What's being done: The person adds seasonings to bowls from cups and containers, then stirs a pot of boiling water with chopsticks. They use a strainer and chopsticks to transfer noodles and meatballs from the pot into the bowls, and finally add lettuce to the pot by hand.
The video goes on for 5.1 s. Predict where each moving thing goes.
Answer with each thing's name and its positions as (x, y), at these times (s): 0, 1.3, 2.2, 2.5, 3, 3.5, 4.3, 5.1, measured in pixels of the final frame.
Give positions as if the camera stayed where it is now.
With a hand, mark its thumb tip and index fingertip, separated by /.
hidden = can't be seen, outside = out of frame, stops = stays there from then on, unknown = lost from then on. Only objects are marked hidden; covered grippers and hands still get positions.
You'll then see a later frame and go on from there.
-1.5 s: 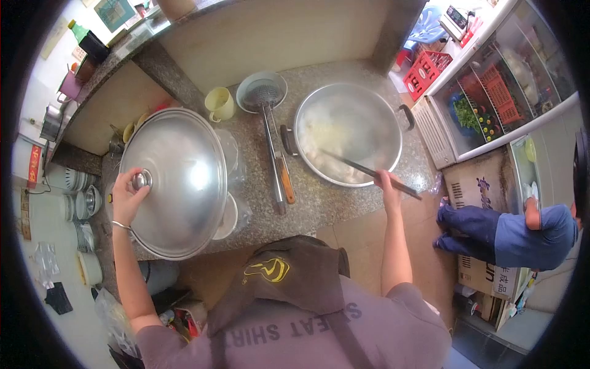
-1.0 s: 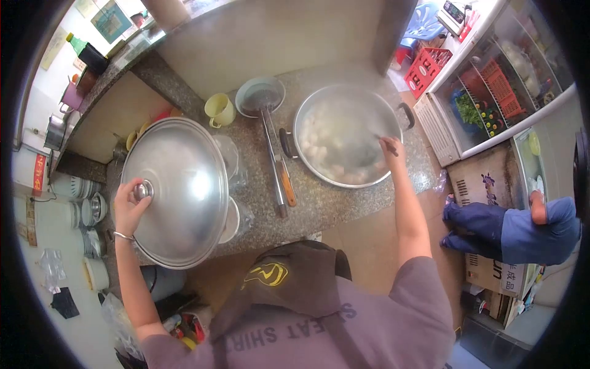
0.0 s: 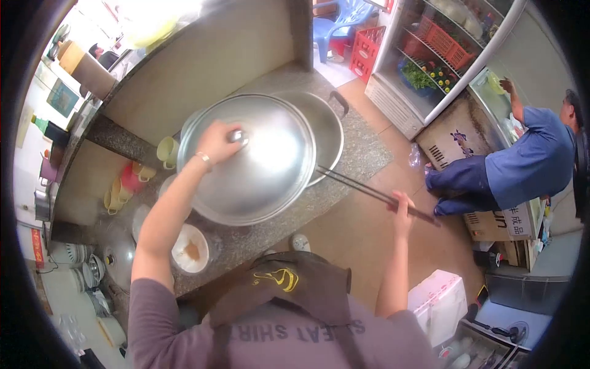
steel pot lid with metal knob: (247, 159) (270, 146) stops
steel pot lid with yellow knob: (120, 258) (120, 258) (108, 268) (89, 290) (99, 318) (96, 318) (94, 296) (99, 287)
pair of long dark chopsticks: (376, 195) (241, 200) stops
black ladle with long steel handle: hidden (214, 176) (168, 251) (140, 255) (138, 260) (134, 276) (126, 268) (154, 255)
left hand: (238, 144)/(239, 130) (124, 291)/(123, 289) (103, 263)/(100, 258) (83, 289)/(80, 285) (95, 319)/(92, 317) (93, 320)/(90, 316) (88, 296)/(84, 290) (90, 286)/(87, 280)
right hand: (404, 196)/(394, 194) (235, 231)/(231, 211) (183, 296)/(188, 292) (165, 305)/(167, 299) (140, 273)/(136, 263) (137, 291)/(139, 282) (142, 314)/(145, 301) (170, 300)/(174, 287)

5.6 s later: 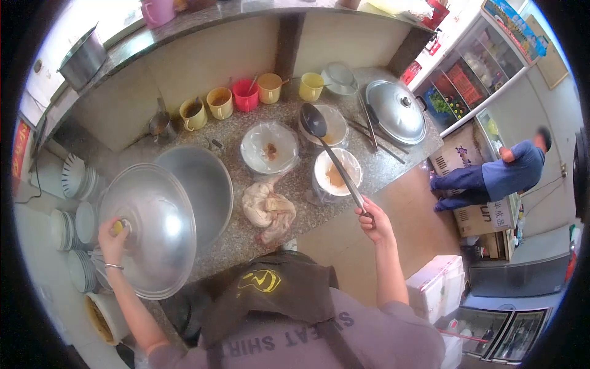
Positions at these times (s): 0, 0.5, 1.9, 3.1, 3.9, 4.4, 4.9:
steel pot lid with yellow knob: (147, 231) (140, 243) (139, 264) (184, 198) (184, 198) (184, 198) (163, 210)
black ladle with long steel handle: (336, 161) (290, 166) (213, 208) (381, 146) (381, 183) (389, 200) (374, 199)
left hand: (123, 230)/(116, 220) (114, 245)/(108, 237) (117, 264)/(110, 256) (171, 194)/(171, 182) (173, 195)/(171, 181) (171, 193)/(171, 183) (139, 208)/(135, 194)
right hand: (366, 205)/(360, 195) (336, 229)/(334, 209) (269, 245)/(266, 231) (398, 193)/(401, 182) (398, 238)/(401, 225) (395, 266)/(403, 253) (391, 270)/(397, 257)

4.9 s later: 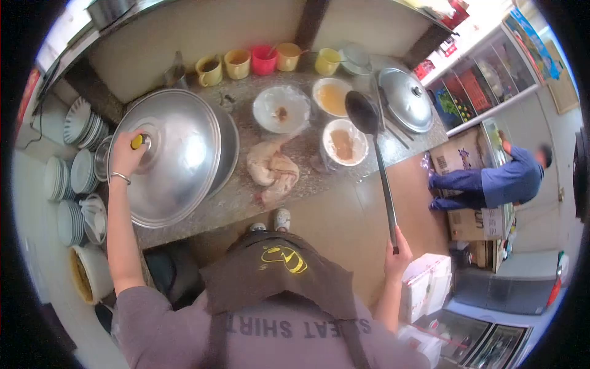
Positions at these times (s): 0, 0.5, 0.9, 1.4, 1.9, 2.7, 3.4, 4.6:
steel pot lid with yellow knob: (166, 157) (131, 221) (134, 243) (164, 176) (187, 148) stops
black ladle with long steel handle: (381, 166) (228, 153) (222, 160) (315, 158) (385, 179) (397, 160) (397, 102) (367, 93)
left hand: (143, 146)/(141, 132) (107, 221)/(101, 209) (108, 245)/(102, 234) (150, 165)/(149, 155) (178, 138)/(182, 128) (189, 156)/(180, 143) (267, 161)/(257, 150) (420, 100)/(418, 92)
right hand: (391, 240)/(399, 227) (254, 176)/(249, 163) (252, 176)/(251, 170) (362, 228)/(360, 212) (391, 244)/(399, 232) (419, 225)/(423, 213) (419, 149)/(420, 139) (406, 150)/(407, 144)

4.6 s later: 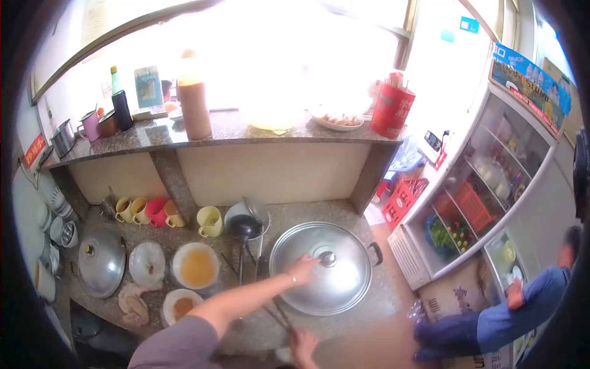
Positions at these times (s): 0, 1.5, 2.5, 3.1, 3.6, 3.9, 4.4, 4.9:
steel pot lid with metal knob: (320, 268) (96, 269) (101, 261) stops
pair of long dark chopsticks: (279, 314) (316, 343) (288, 302) (361, 289) (367, 280) (357, 272) (358, 276) (378, 272)
wire strainer with wooden handle: (259, 249) (259, 249) (259, 249) (253, 254) (283, 269) (293, 274) (294, 282) (298, 294)
left hand: (316, 275)/(319, 261) (84, 259)/(83, 257) (161, 274)/(159, 265) (252, 291)/(247, 283) (274, 311)/(267, 303) (284, 308)/(279, 296) (289, 311)/(289, 312) (280, 310)/(287, 314)
right hand: (290, 337)/(295, 329) outside/(390, 365) (300, 299)/(304, 299) (362, 286)/(359, 288) (376, 283)/(373, 281) (367, 273)/(362, 272) (365, 278)/(362, 276) (382, 270)/(377, 268)

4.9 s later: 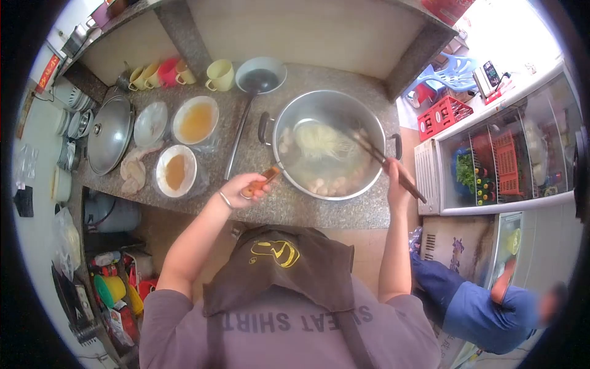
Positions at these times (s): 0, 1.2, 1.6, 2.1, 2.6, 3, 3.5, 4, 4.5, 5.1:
pair of long dark chopsticks: (389, 166) (362, 179) (367, 173) (402, 197) (368, 179) (379, 157) (384, 134) (411, 172) (400, 150) (241, 169)
wire strainer with wooden handle: (290, 161) (276, 164) (281, 168) (299, 172) (308, 161) (297, 160) (294, 167) (283, 172) (273, 177) (136, 218)
left hand: (262, 175)/(270, 182) (259, 193)/(265, 188) (260, 193)/(260, 194) (277, 199)/(283, 197) (305, 211)/(307, 200) (289, 200)/(293, 194) (288, 202)/(291, 198) (258, 220)/(269, 209) (261, 220)/(266, 214) (155, 281)/(150, 259)
right hand: (394, 165)/(389, 160) (368, 178)/(365, 177) (376, 179)/(374, 175) (423, 201)/(416, 201) (385, 199)/(381, 195) (406, 190)/(400, 183) (427, 173)/(419, 163) (458, 198)/(449, 191) (442, 184)/(436, 174) (288, 169)/(282, 164)

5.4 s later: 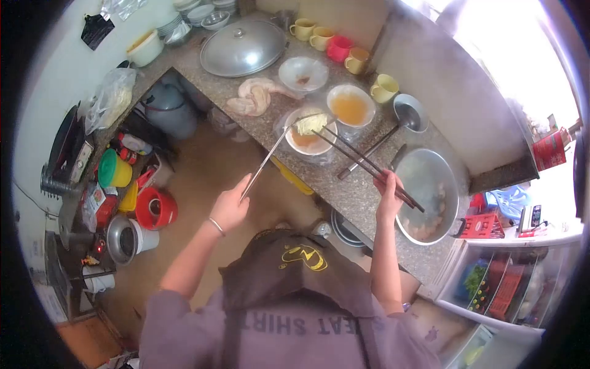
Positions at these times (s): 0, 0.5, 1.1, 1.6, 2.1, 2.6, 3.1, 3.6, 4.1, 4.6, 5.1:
pair of long dark chopsticks: (369, 167) (450, 205) (444, 210) (445, 239) (465, 230) (457, 228) (445, 231) (458, 226) (457, 227) (457, 239) (435, 252)
wire strainer with wooden handle: (275, 149) (292, 145) (416, 179) (414, 202) (416, 199) (415, 201) (417, 191) (416, 193) (414, 195) (413, 207) (427, 212)
left hand: (245, 201)/(249, 175) (256, 211)/(259, 183) (393, 197)/(395, 183) (395, 213)/(391, 211) (395, 206)/(393, 207) (401, 213)/(395, 211) (398, 208)/(394, 203) (397, 198)/(394, 199) (394, 210)/(391, 206) (393, 213)/(392, 213) (407, 241)/(407, 235)
right hand: (393, 175)/(386, 171) (474, 226)/(466, 220) (442, 207)/(442, 206) (453, 241)/(449, 238) (464, 224)/(463, 222) (463, 232)/(461, 229) (448, 231)/(446, 230) (463, 230)/(462, 228) (464, 233)/(461, 231) (468, 247)/(465, 244) (440, 263)/(438, 260)

